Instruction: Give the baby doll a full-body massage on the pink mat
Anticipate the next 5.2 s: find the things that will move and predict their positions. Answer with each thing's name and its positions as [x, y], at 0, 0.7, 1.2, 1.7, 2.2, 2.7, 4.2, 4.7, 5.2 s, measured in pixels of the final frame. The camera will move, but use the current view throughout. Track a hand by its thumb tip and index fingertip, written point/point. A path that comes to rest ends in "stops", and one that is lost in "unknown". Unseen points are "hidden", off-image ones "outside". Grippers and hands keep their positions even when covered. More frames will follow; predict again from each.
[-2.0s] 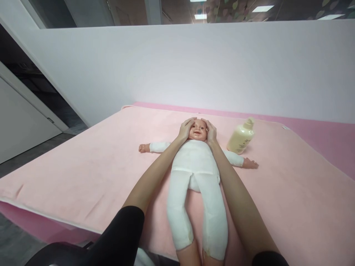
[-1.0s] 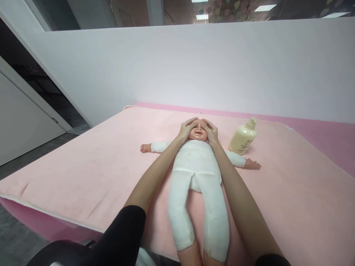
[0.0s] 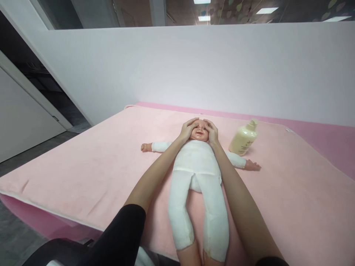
left hand: [198, 124]/[200, 119] [193, 124]/[199, 119] [192, 125]/[198, 119] [192, 125]/[198, 119] [193, 124]/[198, 119] [189, 127]/[193, 121] [182, 145]/[189, 142] [183, 144]/[190, 141] [197, 137]/[180, 124]

